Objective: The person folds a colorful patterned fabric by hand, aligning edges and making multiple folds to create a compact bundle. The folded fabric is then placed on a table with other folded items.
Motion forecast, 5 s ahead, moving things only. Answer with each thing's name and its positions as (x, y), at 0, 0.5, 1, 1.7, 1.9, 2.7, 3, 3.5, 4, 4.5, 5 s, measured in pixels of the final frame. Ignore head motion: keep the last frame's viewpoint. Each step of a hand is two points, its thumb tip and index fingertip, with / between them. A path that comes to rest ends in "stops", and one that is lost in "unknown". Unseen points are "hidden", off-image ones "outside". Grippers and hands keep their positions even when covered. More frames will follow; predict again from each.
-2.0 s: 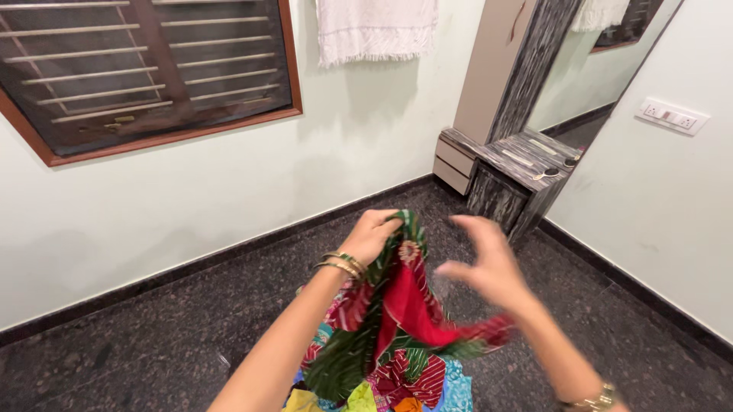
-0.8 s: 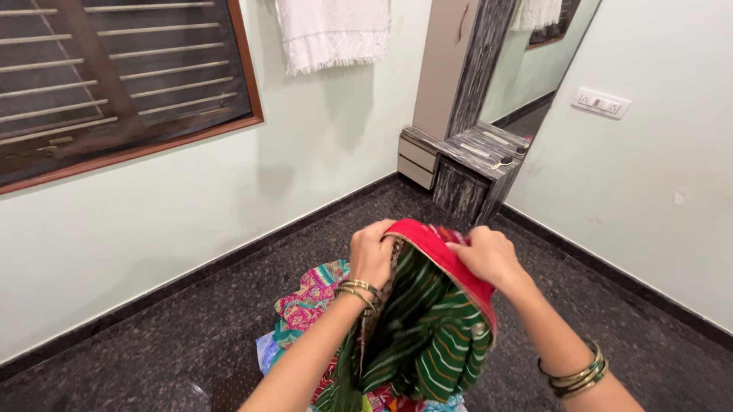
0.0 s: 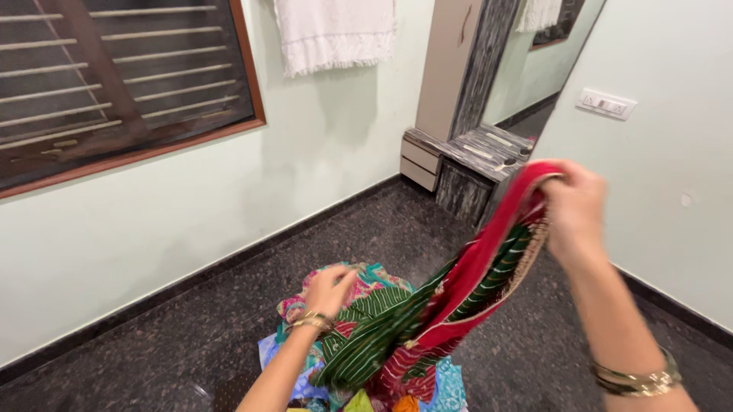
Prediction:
green and red striped saree with gold border: (441, 303) (441, 298) (448, 328) (442, 303) (442, 306) (406, 312) (435, 323) (397, 345) (421, 330) (382, 348) (421, 311)
left hand: (358, 269)/(355, 272) (401, 240)/(402, 237) (395, 211)/(382, 231) (354, 260)/(342, 277) (330, 242)/(323, 258) (382, 255)/(370, 259) (288, 250)/(280, 266) (392, 259)/(388, 247) (304, 281)/(308, 284) (406, 233)/(408, 236) (354, 341)/(328, 338)
right hand: (536, 179)/(522, 166) (487, 179)/(481, 183) (529, 210)/(531, 189) (605, 149)/(587, 162) (669, 153)/(643, 161) (489, 184)/(483, 198) (571, 173)/(553, 180) (413, 243)/(415, 243) (574, 193)/(573, 202) (395, 246)/(393, 239) (507, 169)/(508, 175)

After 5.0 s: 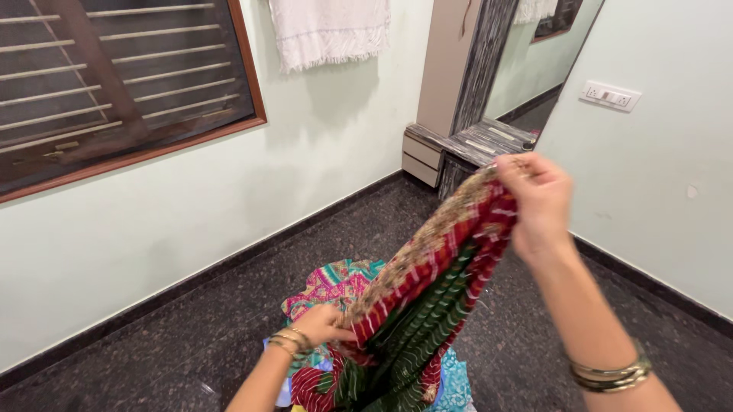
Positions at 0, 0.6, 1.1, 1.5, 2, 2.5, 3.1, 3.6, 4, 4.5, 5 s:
green and red striped saree with gold border: (421, 303) (359, 308) (392, 299) (399, 297) (438, 294) (365, 282) (336, 321) (367, 299) (418, 307) (396, 312) (442, 277)
left hand: (355, 335)/(329, 333) (334, 181)/(338, 185) (333, 259)/(320, 270) (302, 228)/(296, 227) (252, 283)/(252, 273) (137, 175)/(131, 173) (331, 243)/(322, 247) (282, 258)/(290, 239) (288, 230)/(292, 236) (408, 226)/(399, 238) (319, 244)/(307, 250)
right hand: (504, 161)/(505, 167) (438, 241)/(440, 220) (475, 188)/(467, 200) (502, 195)/(491, 201) (627, 163)/(615, 168) (577, 198)/(566, 219) (348, 239)/(337, 240) (474, 196)/(463, 195) (617, 203)/(622, 194) (421, 224)/(415, 235) (597, 167)/(594, 169)

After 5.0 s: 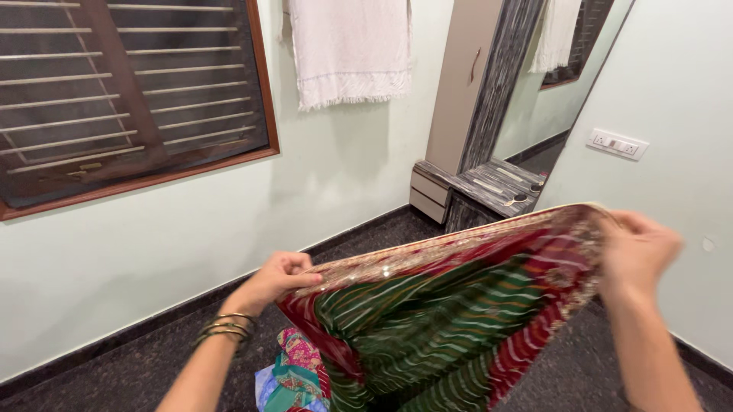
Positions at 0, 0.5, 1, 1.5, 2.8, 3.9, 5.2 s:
green and red striped saree with gold border: (441, 320) (385, 347) (403, 322) (410, 346) (423, 341) (363, 345) (343, 350)
left hand: (320, 278)/(307, 283) (403, 257)/(404, 257) (321, 287)/(319, 288) (420, 291)/(426, 270) (402, 312)/(391, 310) (255, 220)/(265, 225) (254, 223)/(260, 225)
right hand: (598, 217)/(596, 220) (417, 274)/(407, 255) (524, 220)/(512, 223) (429, 272)/(419, 270) (457, 239)/(455, 241) (452, 301)/(449, 317) (451, 297)/(450, 311)

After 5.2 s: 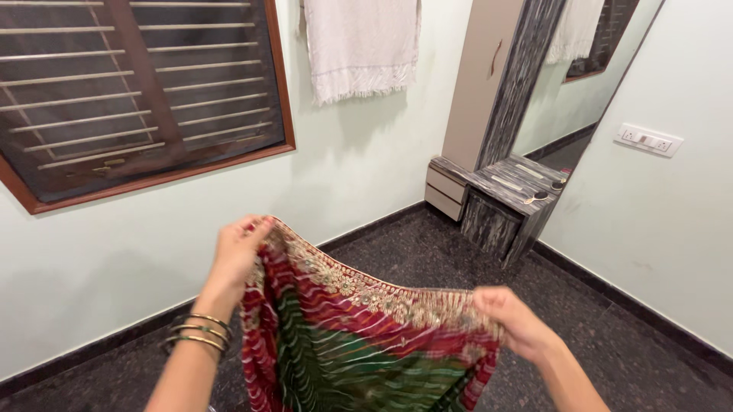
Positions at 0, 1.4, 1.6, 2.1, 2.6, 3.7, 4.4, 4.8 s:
green and red striped saree with gold border: (355, 349) (387, 353) (386, 370) (379, 367) (355, 350) (339, 356) (372, 358) (367, 374)
left hand: (268, 220)/(274, 222) (335, 267)/(336, 276) (373, 282)/(378, 290) (382, 288)/(382, 296) (243, 240)/(247, 246) (260, 245)/(262, 240) (338, 287)/(346, 282) (373, 322)/(385, 308)
right hand: (467, 298)/(465, 313) (454, 284)/(450, 289) (397, 308)/(390, 314) (402, 300)/(406, 306) (498, 311)/(491, 314) (452, 366)/(451, 368) (404, 289)/(397, 293) (372, 314)/(369, 321)

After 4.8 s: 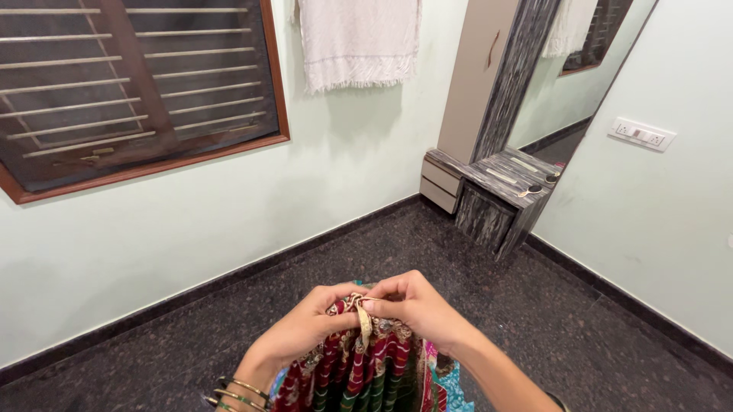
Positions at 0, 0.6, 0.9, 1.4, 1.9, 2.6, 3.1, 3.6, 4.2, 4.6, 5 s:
green and red striped saree with gold border: (361, 366) (330, 347) (361, 329) (359, 356) (348, 344) (368, 354) (355, 353) (343, 341) (366, 366) (348, 348) (324, 341)
left hand: (367, 314)/(380, 300) (235, 236)/(239, 230) (229, 236)/(231, 230) (363, 306)/(370, 273) (305, 265)/(305, 258) (350, 295)/(357, 282) (347, 286)/(350, 272) (230, 247)/(221, 231) (367, 326)/(374, 279) (318, 277)/(317, 257) (235, 250)/(223, 230)
right hand: (366, 306)/(363, 313) (460, 363)/(451, 363) (488, 255)/(477, 258) (372, 292)/(362, 297) (411, 333)/(419, 342) (390, 286)/(379, 291) (377, 312)/(370, 300) (490, 310)/(483, 311) (372, 300)/(364, 302) (399, 336)/(401, 342) (452, 315)/(453, 317)

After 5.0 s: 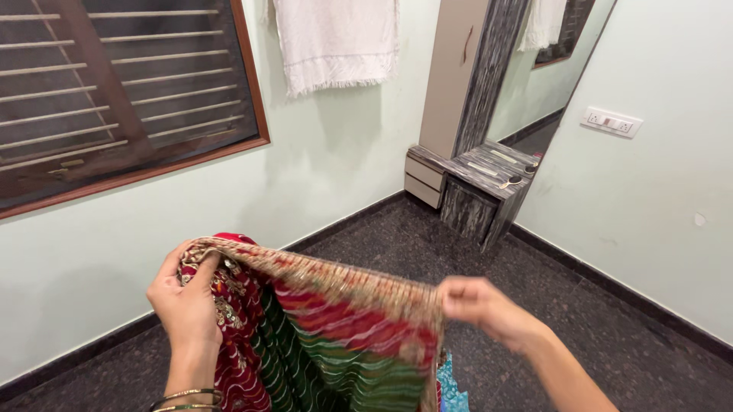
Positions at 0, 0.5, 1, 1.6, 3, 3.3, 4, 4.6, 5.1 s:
green and red striped saree with gold border: (315, 343) (358, 364) (345, 349) (379, 343) (354, 344) (381, 324) (370, 376) (398, 364) (403, 373)
left hand: (219, 258)/(205, 238) (356, 315)/(352, 281) (325, 279)/(327, 257) (249, 256)/(243, 234) (262, 252)/(260, 234) (291, 254)/(280, 232) (372, 286)/(369, 246) (424, 280)/(427, 285) (429, 329)/(433, 319)
right hand: (442, 309)/(442, 311) (357, 293)/(351, 294) (378, 324)/(380, 322) (550, 288)/(532, 287) (472, 324)/(463, 330) (486, 227)/(486, 226) (411, 276)/(396, 272) (435, 289)/(422, 283) (428, 307)/(426, 308)

